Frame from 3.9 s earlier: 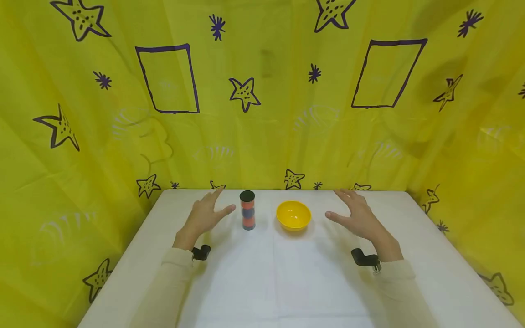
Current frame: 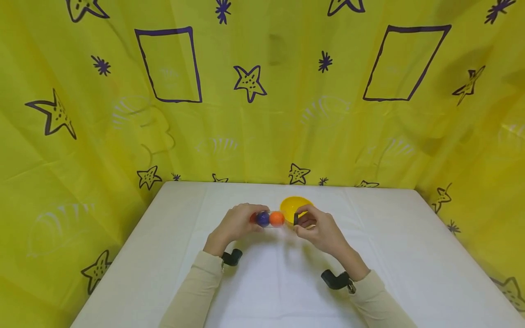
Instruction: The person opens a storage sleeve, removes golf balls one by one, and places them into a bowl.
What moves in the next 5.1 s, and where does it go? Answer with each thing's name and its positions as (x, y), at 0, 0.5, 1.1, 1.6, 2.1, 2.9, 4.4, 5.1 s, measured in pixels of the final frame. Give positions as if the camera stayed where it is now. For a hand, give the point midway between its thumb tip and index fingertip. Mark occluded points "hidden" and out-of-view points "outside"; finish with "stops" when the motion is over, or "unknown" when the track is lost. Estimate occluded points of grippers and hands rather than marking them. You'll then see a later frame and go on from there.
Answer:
black round cap: (296, 219) (288, 233) (285, 242) (287, 244) stops
orange golf ball: (276, 219) (273, 214) (272, 213) (271, 213) (272, 214) (279, 218) (284, 220) (291, 220)
blue golf ball: (262, 219) (259, 216) (258, 215) (257, 215) (258, 216) (264, 218) (268, 217) (276, 218)
right hand: (299, 223) (293, 236) (289, 245) (292, 246) (293, 249) (297, 229) (294, 224) (295, 224)

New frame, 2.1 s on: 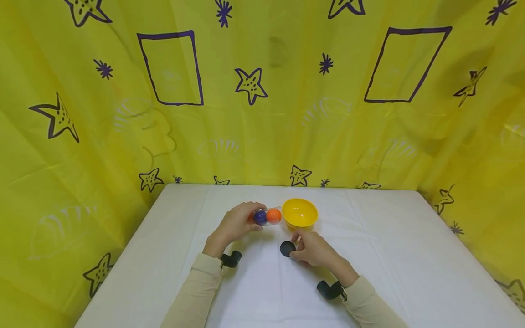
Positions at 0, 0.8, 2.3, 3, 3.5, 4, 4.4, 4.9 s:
orange golf ball: (274, 216) (281, 220) (285, 222) (293, 222) (293, 222) (295, 223) stops
blue golf ball: (260, 218) (266, 220) (270, 219) (277, 220) stops
orange golf ball: (251, 219) (255, 220) (259, 217) stops
left hand: (268, 221) (275, 223) stops
right hand: (295, 251) (298, 231) (295, 226) (297, 226) (299, 227) (299, 227) (300, 226) (304, 224)

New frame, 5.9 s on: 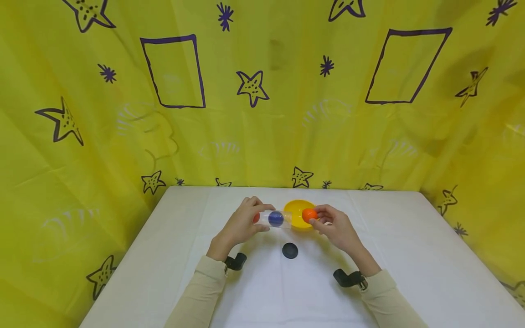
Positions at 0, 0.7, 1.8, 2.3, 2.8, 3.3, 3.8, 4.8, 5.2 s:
orange golf ball: (309, 215) (313, 214) (304, 210) (304, 213) (304, 213) (296, 216) stops
right hand: (314, 217) (319, 215) (309, 211) (309, 212) (310, 214) (317, 211) (314, 216) (299, 227) (298, 228)

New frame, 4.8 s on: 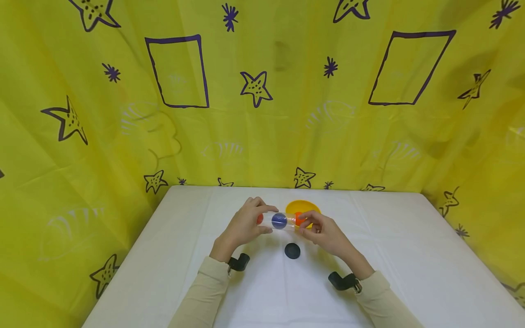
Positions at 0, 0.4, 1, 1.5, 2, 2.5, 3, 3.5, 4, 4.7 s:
blue golf ball: (279, 220) (281, 222) (288, 223) (290, 223) (294, 224) (296, 225) (296, 225) (296, 225) (297, 224) (302, 220)
orange golf ball: (260, 218) (263, 220) (273, 221) (276, 220) stops

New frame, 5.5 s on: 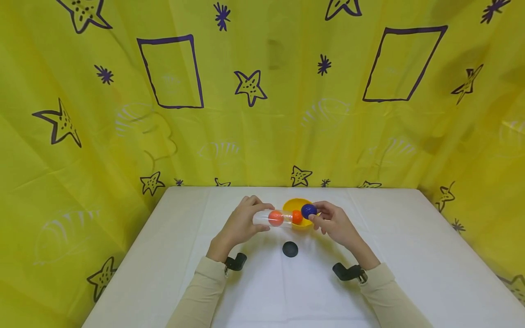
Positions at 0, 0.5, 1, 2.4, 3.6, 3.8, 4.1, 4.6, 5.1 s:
right hand: (313, 213) (317, 210) (320, 210) (315, 209) (319, 210) (319, 208) (317, 208) (302, 222) (294, 225)

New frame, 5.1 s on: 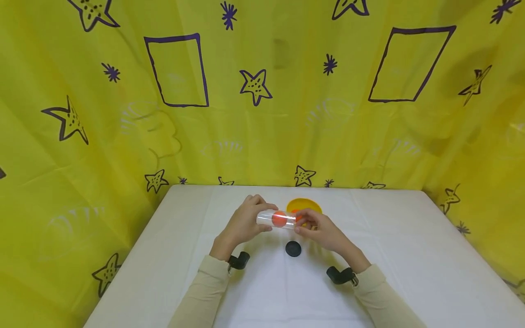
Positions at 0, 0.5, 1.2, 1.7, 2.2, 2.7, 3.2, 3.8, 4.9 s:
orange golf ball: (279, 219) (280, 219) (290, 220) (295, 220) (300, 217) (306, 213) (309, 209) (312, 210) (309, 216)
right hand: (298, 224) (299, 224) (299, 224) (301, 223) (301, 222) (307, 216) (313, 210) (316, 211) (312, 218)

